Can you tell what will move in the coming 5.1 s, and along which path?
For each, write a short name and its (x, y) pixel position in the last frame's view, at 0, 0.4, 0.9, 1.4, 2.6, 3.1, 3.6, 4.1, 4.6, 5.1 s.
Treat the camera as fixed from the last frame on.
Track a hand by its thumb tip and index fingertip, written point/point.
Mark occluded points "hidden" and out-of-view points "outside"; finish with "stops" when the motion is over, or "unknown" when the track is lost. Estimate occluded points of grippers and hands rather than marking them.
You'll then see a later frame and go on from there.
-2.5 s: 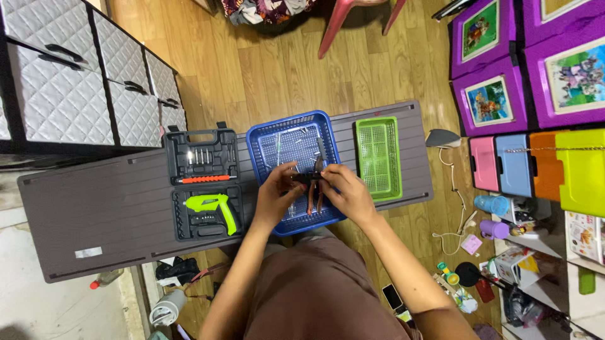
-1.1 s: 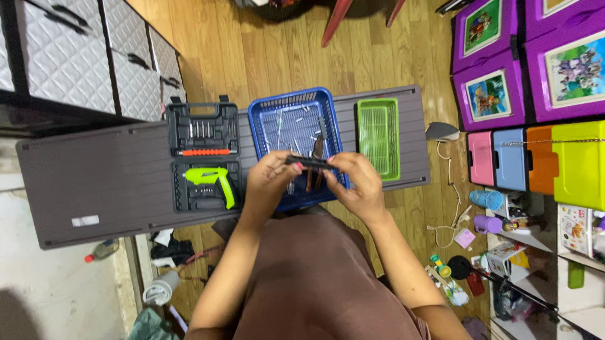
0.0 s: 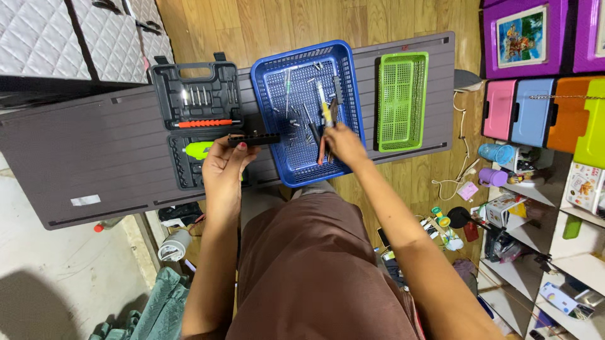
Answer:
black bit holder strip: (255, 139) (260, 142) (255, 148) (276, 148) (338, 163) (320, 167) (262, 152) (223, 147) (216, 141) (219, 143)
yellow screwdriver with clear handle: (325, 109) (336, 96) stops
small silver screwdriver bit: hidden hidden hidden (310, 139) (337, 156) hidden hidden hidden hidden hidden
left hand: (243, 146)/(241, 140) (246, 147)/(245, 140) (243, 152)/(243, 147) (262, 151)/(263, 144) (337, 174)/(343, 158) (309, 164)/(315, 152) (246, 155)/(248, 145) (205, 149)/(206, 140) (200, 141)/(202, 133) (202, 144)/(203, 135)
right hand: (329, 139)/(326, 135) (328, 133)/(330, 127) (314, 141)/(313, 139) (322, 138)/(322, 130) (343, 165)/(345, 156) (367, 130)/(359, 128) (310, 155)/(309, 150) (296, 148)/(291, 140) (301, 149)/(302, 143) (294, 144)/(292, 139)

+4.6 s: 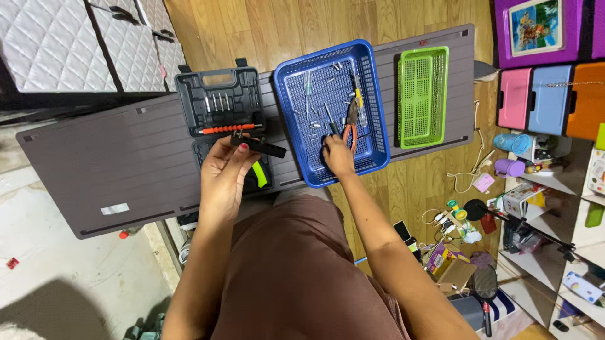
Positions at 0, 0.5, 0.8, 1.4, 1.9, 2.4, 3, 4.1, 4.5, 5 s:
black bit holder strip: (259, 145) (262, 147) (275, 146) (351, 158) (382, 168) (382, 170) (397, 177) (291, 157) (269, 164) (267, 160)
small silver screwdriver bit: hidden hidden hidden (387, 142) (397, 169) (402, 177) (403, 181) hidden hidden hidden
left hand: (244, 146)/(245, 139) (246, 150)/(246, 140) (260, 149)/(260, 139) (338, 160)/(342, 142) (371, 171)/(375, 155) (377, 173)/(379, 157) (374, 176)/(378, 160) (274, 163)/(273, 149) (251, 168)/(253, 154) (252, 159)/(255, 145)
right hand: (325, 149)/(326, 143) (318, 144)/(316, 139) (331, 148)/(333, 145) (397, 142)/(393, 133) (406, 173)/(418, 150) (408, 181)/(423, 158) (405, 182)/(428, 160) (329, 137)/(328, 132) (315, 139)/(319, 133) (325, 138)/(329, 134)

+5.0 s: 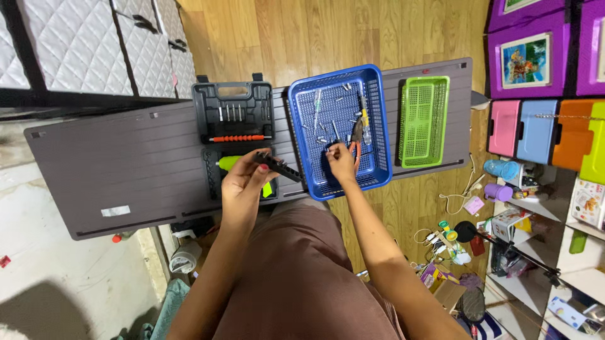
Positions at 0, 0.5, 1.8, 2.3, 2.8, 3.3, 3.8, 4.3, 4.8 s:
black bit holder strip: (278, 167) (325, 164) (397, 180) (368, 170) (314, 159) (290, 158) (289, 157) (298, 154) (303, 153)
orange-handled pliers: (355, 141) (355, 141) (355, 141) (355, 141) (355, 141) (345, 138) (306, 144) stops
yellow screwdriver with clear handle: (365, 118) (365, 118) (365, 118) (365, 118) (365, 118) (365, 118) (365, 118) (365, 118) (341, 124)
small silver screwdriver bit: hidden (369, 138) (404, 169) (373, 160) hidden hidden hidden hidden hidden
left hand: (264, 165)/(267, 152) (313, 161)/(312, 144) (389, 179)/(382, 168) (357, 170)/(352, 159) (299, 158)/(294, 147) (275, 158)/(268, 147) (275, 156)/(268, 145) (285, 153)/(278, 144) (290, 156)/(283, 145)
right hand: (326, 151)/(330, 148) (377, 139)/(375, 137) (409, 173)/(412, 168) (380, 167)/(381, 158) (343, 158)/(368, 144) (328, 166)/(346, 161) (302, 174)/(317, 157) (341, 152)/(341, 144) (341, 149)/(341, 131)

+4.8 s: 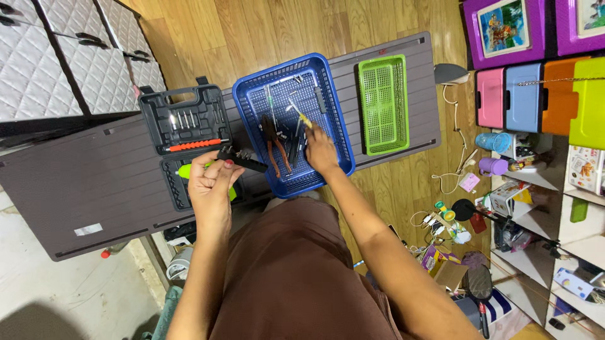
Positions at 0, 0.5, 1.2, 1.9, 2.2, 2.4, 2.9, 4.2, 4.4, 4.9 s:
black bit holder strip: (243, 160) (247, 162) (247, 167) (236, 168) (217, 174) (213, 176) (229, 168) (310, 176) (310, 177) (299, 170)
small silver screwdriver bit: hidden hidden hidden hidden hidden hidden hidden (313, 178) (312, 177) (293, 164)
left hand: (229, 164)/(221, 154) (233, 167)/(224, 157) (233, 172)/(223, 161) (222, 174)/(211, 164) (203, 179)/(195, 173) (200, 181)/(191, 175) (216, 174)/(206, 166) (300, 180)/(296, 166) (301, 180)/(297, 166) (287, 172)/(283, 157)
right hand: (309, 146)/(307, 127) (319, 137)/(319, 116) (312, 152)/(307, 144) (311, 119)/(311, 116) (305, 98)/(306, 97) (302, 113)/(303, 108) (310, 129)/(310, 128) (316, 175)/(323, 149) (316, 174)/(322, 147) (301, 167)/(302, 134)

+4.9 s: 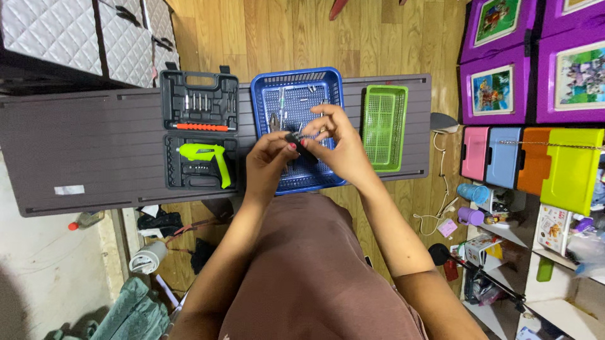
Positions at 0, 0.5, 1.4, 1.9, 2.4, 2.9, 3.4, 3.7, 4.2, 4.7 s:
black bit holder strip: (302, 148) (253, 141) (229, 141) (228, 141) (232, 139) (230, 141) (227, 144) (229, 145) (219, 152) (221, 152)
black-handled screwdriver: hidden (293, 139) (305, 142) stops
left hand: (291, 147)/(289, 135) (238, 138)/(235, 128) (213, 140)/(211, 131) (214, 141)/(210, 131) (217, 137)/(215, 128) (215, 139)/(211, 130) (211, 143)/(207, 134) (214, 144)/(210, 135) (202, 153)/(197, 142) (205, 152)/(201, 142)
right hand: (306, 142)/(313, 111) (300, 152)/(290, 143) (297, 165)/(292, 156) (290, 156)/(279, 139) (296, 166)/(286, 152) (297, 159)/(292, 145) (303, 149)/(300, 146) (308, 142)/(308, 139) (291, 152)/(287, 149) (294, 147)/(292, 144)

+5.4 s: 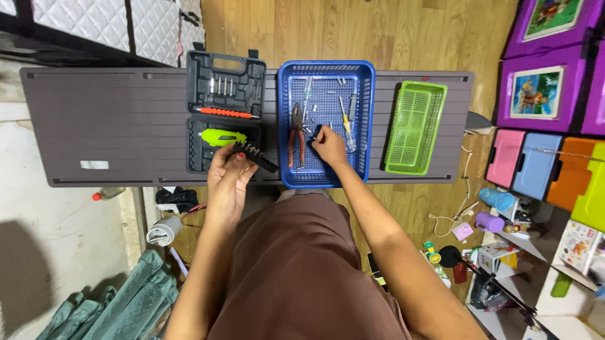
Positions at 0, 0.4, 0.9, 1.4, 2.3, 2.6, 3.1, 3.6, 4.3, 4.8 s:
black bit holder strip: (255, 157) (305, 160) (343, 167) (344, 163) (340, 155) (342, 156) (344, 156) (343, 157) (280, 140) (252, 140)
small silver screwdriver bit: hidden (345, 153) (359, 171) (354, 170) (367, 165) (362, 174) (357, 176) (356, 171) hidden hidden
left hand: (239, 157)/(236, 144) (290, 156)/(291, 147) (331, 161)/(332, 148) (335, 161)/(334, 146) (332, 159)/(342, 146) (335, 161)/(341, 148) (337, 163)/(341, 147) (336, 163)/(341, 146) (273, 146)/(277, 134) (249, 146)/(249, 135)
right hand: (315, 144)/(321, 140) (349, 157)/(349, 152) (366, 177)/(367, 170) (360, 173)/(364, 167) (377, 172)/(378, 165) (368, 178)/(370, 171) (360, 178)/(363, 165) (360, 173)/(361, 171) (341, 140)/(339, 138) (320, 133)/(321, 131)

